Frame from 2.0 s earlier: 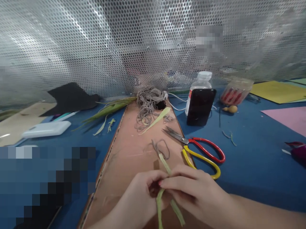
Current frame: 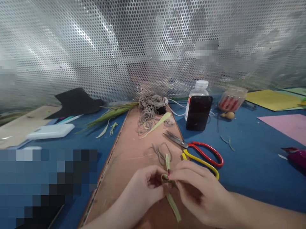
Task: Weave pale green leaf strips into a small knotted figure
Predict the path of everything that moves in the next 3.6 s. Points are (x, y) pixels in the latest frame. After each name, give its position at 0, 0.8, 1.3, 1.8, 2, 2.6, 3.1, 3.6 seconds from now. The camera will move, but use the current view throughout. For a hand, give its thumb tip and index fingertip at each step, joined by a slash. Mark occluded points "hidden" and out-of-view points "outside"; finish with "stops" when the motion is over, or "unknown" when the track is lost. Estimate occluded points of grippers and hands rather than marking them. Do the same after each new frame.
left hand: (171, 187)/(170, 183) (170, 178)/(170, 179) unknown
right hand: (183, 182)/(170, 182) (183, 183)/(177, 189) (182, 184)/(170, 186) (182, 192)/(166, 185) (182, 196)/(164, 186) (180, 194)/(169, 181) (176, 190)/(165, 168) (172, 187)/(167, 189)

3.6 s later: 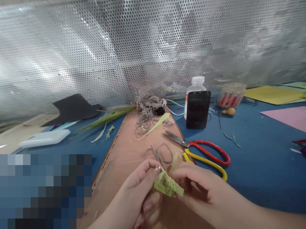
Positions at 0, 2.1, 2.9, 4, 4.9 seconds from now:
knotted pale green leaf strips: (167, 183) (161, 169) (166, 171) (170, 179) (173, 186)
right hand: (173, 190)/(167, 192) (182, 181)/(167, 147) (197, 195)/(166, 152) (183, 179)/(180, 182) (183, 186)/(181, 196)

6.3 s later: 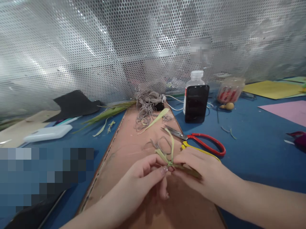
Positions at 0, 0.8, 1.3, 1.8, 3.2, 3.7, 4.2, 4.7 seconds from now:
left hand: (166, 166)/(168, 172) (165, 164)/(165, 167) (168, 165)/(168, 170) (167, 165)/(167, 171) (168, 165)/(169, 172) (166, 166)/(167, 172) (166, 168)/(168, 173) (162, 168)/(166, 153)
right hand: (177, 168)/(174, 170) (178, 168)/(176, 174) (181, 170)/(171, 168) (183, 164)/(162, 164) (178, 159)/(171, 160) (181, 170)/(176, 174) (181, 170)/(176, 175) (178, 168)/(170, 173)

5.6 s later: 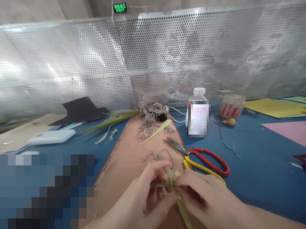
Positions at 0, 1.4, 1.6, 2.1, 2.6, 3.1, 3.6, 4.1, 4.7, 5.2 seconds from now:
left hand: (170, 192)/(172, 166) (169, 193)/(167, 165) (169, 194)/(168, 165) (167, 194)/(168, 170) (166, 183)/(167, 188) (165, 184)/(166, 192) (165, 182)/(167, 190) (164, 183)/(165, 190) (165, 182)/(163, 193) (166, 179)/(169, 194)
right hand: (182, 188)/(176, 193) (183, 189)/(168, 187) (185, 188)/(174, 190) (186, 183)/(176, 189) (183, 187)/(177, 190) (181, 193)/(182, 202) (178, 189)/(179, 192) (182, 187)/(179, 191) (182, 189)/(174, 194) (182, 193)/(182, 205)

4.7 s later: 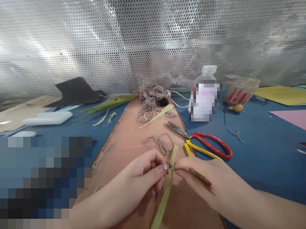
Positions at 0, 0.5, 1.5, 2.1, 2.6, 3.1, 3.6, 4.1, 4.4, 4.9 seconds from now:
knotted pale green leaf strips: (172, 168) (171, 167) (174, 167) (172, 164) (173, 163) (177, 168) (172, 164) (172, 164) (172, 162) (170, 162)
left hand: (167, 164)/(165, 173) (169, 161)/(171, 175) (174, 177)/(171, 181) (174, 168)/(170, 171) (177, 169)/(170, 167) (182, 176)/(177, 173) (174, 165)/(171, 165) (176, 171)/(176, 166) (178, 169)/(186, 165) (178, 168)/(180, 178)
right hand: (184, 170)/(176, 175) (183, 174)/(183, 185) (188, 170)/(183, 175) (187, 167)/(179, 169) unknown

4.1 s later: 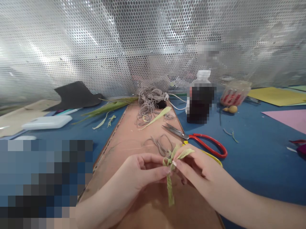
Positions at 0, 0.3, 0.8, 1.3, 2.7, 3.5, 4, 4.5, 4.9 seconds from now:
knotted pale green leaf strips: (170, 163) (169, 162) (168, 161) (167, 160) (169, 163) (168, 164) (169, 166) (168, 169) (167, 168)
left hand: (174, 169)/(174, 165) (175, 168)/(182, 164) (175, 167)/(177, 176) (172, 164)/(169, 167) (163, 177)/(165, 177) (168, 173)/(164, 170) (168, 175)/(165, 160) (169, 179)/(178, 162) (169, 176)/(181, 161)
right hand: (175, 160)/(175, 166) (176, 161)/(174, 165) (172, 160)/(173, 165) (172, 158)/(174, 163) (173, 168)/(176, 172) (171, 164)/(179, 169) (172, 166)/(179, 171) (174, 165)/(181, 172) (173, 166)/(176, 167)

